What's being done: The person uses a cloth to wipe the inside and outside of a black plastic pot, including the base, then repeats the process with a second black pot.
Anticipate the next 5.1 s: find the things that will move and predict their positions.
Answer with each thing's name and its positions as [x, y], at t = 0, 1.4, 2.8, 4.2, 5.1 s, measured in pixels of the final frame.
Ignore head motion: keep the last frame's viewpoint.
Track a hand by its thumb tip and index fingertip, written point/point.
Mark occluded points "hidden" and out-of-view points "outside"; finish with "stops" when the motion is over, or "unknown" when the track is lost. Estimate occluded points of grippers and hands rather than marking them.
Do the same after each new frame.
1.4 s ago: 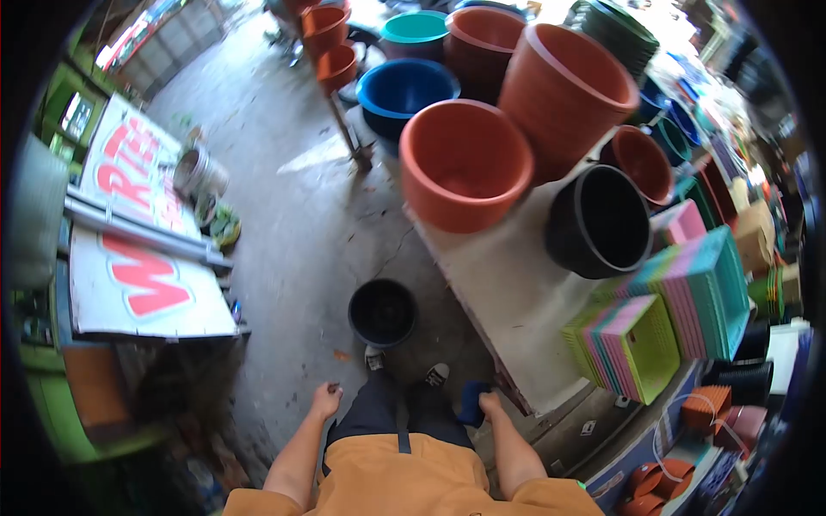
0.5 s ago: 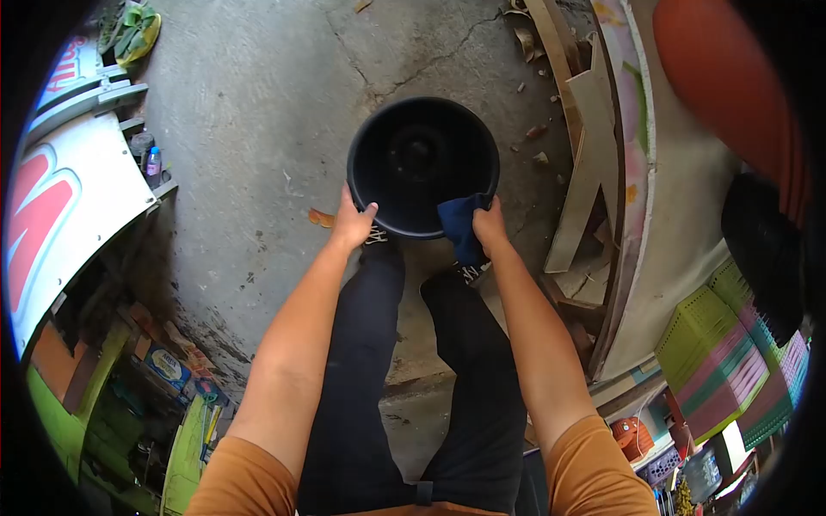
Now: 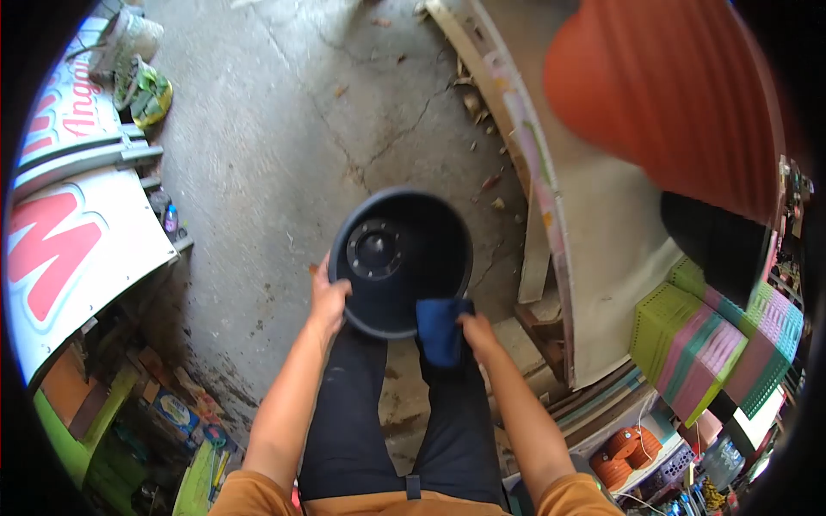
black plastic pot: [400, 263] outside outside [646, 509] outside
blue cloth: [441, 329] hidden hidden hidden outside
left hand: [349, 290]/[344, 250] outside outside outside outside
right hand: [458, 318]/[461, 317] [599, 438]/[606, 409] [646, 414]/[657, 393] [582, 445]/[579, 417] outside

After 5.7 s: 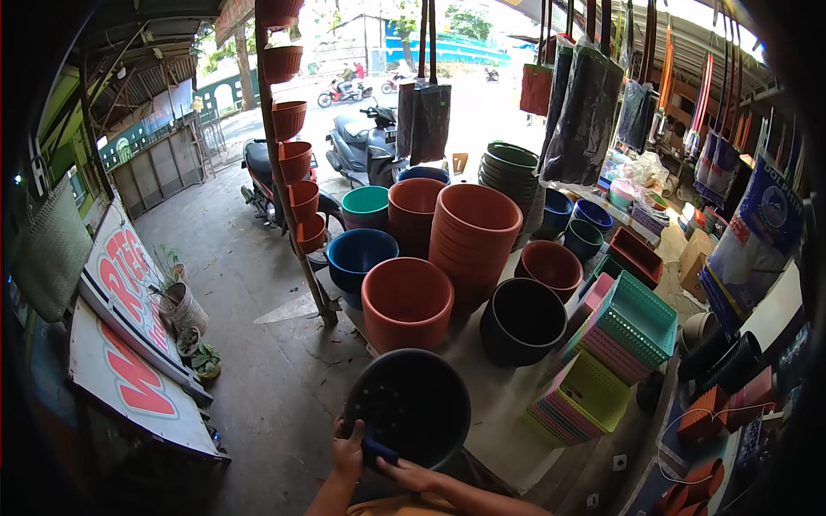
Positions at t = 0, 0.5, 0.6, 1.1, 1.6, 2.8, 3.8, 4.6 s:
black plastic pot: [405, 409] [412, 422] [413, 427] [397, 419] [381, 408] [413, 451] [438, 449] [452, 362]
blue cloth: [374, 449] [458, 376] [441, 367] [425, 365] [431, 438] [442, 480] [450, 431] [453, 386]
left hand: [360, 424]/[358, 414] [371, 446]/[361, 415] [374, 447]/[367, 414] [357, 439]/[347, 407] [359, 450]/[352, 439] [376, 470]/[355, 449] [415, 429]/[417, 430] [373, 337]/[403, 341]
right hand: [377, 459]/[377, 462] [455, 403]/[460, 371] [447, 389]/[443, 360] [429, 378]/[431, 350] [417, 444]/[429, 428] [429, 480]/[449, 484] [404, 464]/[419, 428] [519, 390]/[507, 371]

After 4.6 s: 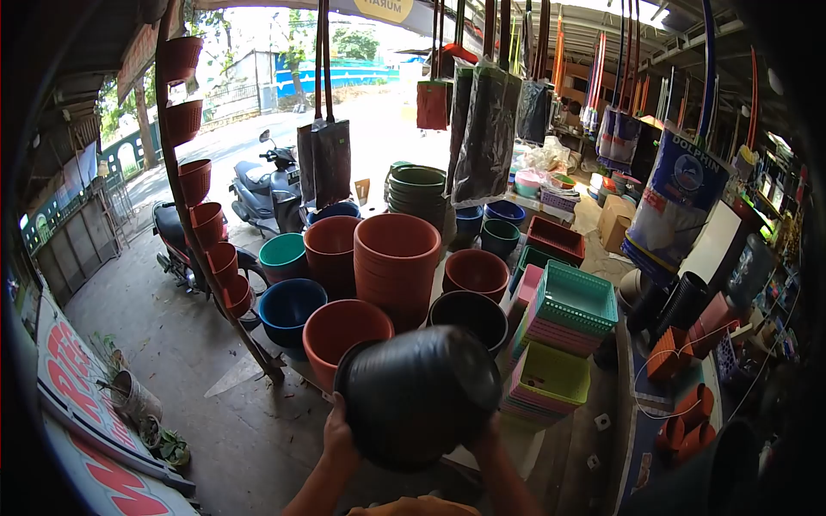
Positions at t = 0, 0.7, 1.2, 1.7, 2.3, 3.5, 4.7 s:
black plastic pot: [418, 395] [433, 399] [412, 404] [377, 397] [393, 433] [476, 297] [473, 324]
blue cloth: [428, 416] [417, 375] [408, 396] [400, 416] [466, 418] [497, 323] [508, 428]
left hand: [338, 394]/[366, 389] [392, 386]/[401, 391] [355, 411]/[361, 400] [363, 419]/[352, 406] [348, 454]/[349, 447] [474, 339]/[475, 334] [480, 396]/[486, 383]
right hand: [488, 399]/[470, 386] [411, 424]/[400, 383] [464, 385]/[446, 382] [375, 444]/[394, 414] [460, 436]/[452, 429] [490, 348]/[490, 317] [510, 432]/[508, 427]

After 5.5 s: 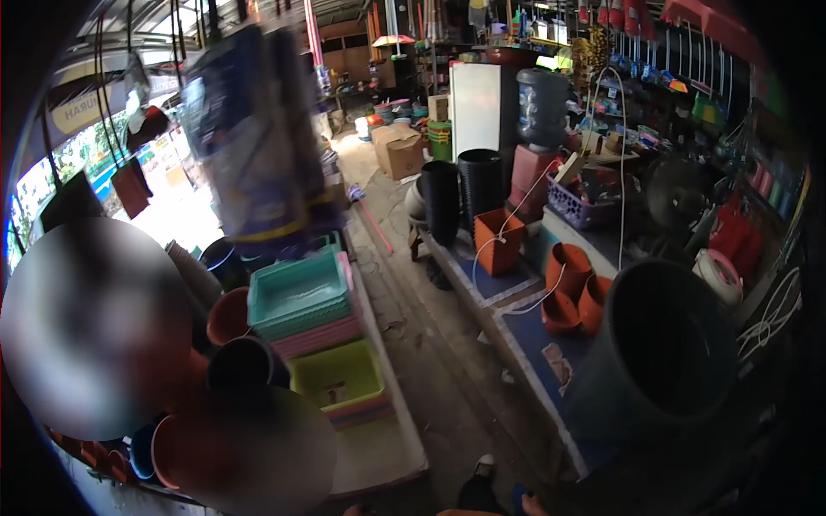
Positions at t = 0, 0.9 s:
blue cloth: [520, 498] [473, 338]
left hand: [375, 514]/[371, 505] [430, 357]/[426, 360]
right hand: [521, 482]/[530, 483] [472, 331]/[476, 342]

